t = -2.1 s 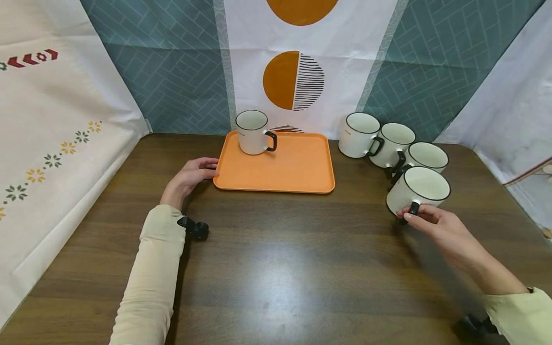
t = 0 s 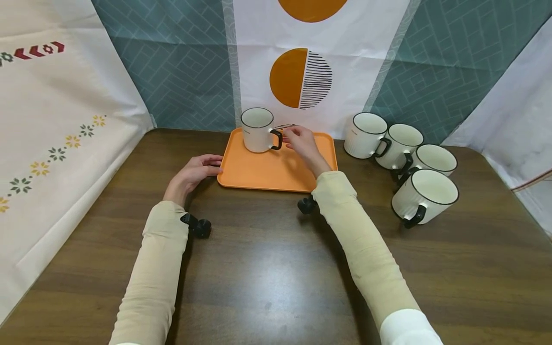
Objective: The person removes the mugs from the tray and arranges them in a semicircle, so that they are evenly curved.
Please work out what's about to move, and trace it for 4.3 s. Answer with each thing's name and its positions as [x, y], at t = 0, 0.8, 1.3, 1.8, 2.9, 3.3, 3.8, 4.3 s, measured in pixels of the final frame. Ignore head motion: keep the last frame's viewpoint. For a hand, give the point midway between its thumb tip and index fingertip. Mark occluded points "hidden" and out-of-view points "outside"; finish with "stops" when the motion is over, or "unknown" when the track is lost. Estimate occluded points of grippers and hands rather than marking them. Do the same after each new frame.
white mug with black handle: [258, 130] [257, 131] [261, 134] [277, 142] [311, 161] [338, 175] [363, 190] [370, 199]
right hand: [280, 130] [266, 134] [273, 138] [290, 145] [333, 168] [365, 186] [386, 204] [387, 215]

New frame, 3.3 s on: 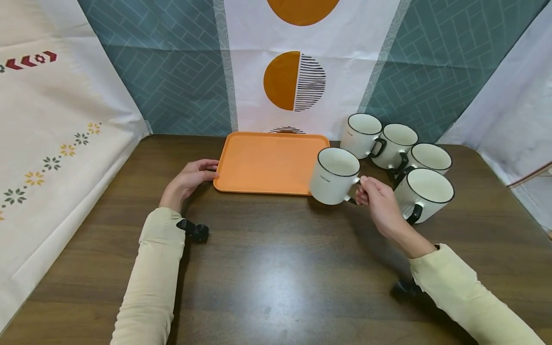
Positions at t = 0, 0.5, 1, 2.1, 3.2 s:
white mug with black handle: [334, 176] [359, 191] [367, 199] [378, 205] [386, 205]
right hand: [360, 187] [382, 204] [384, 215] [387, 224] [391, 225]

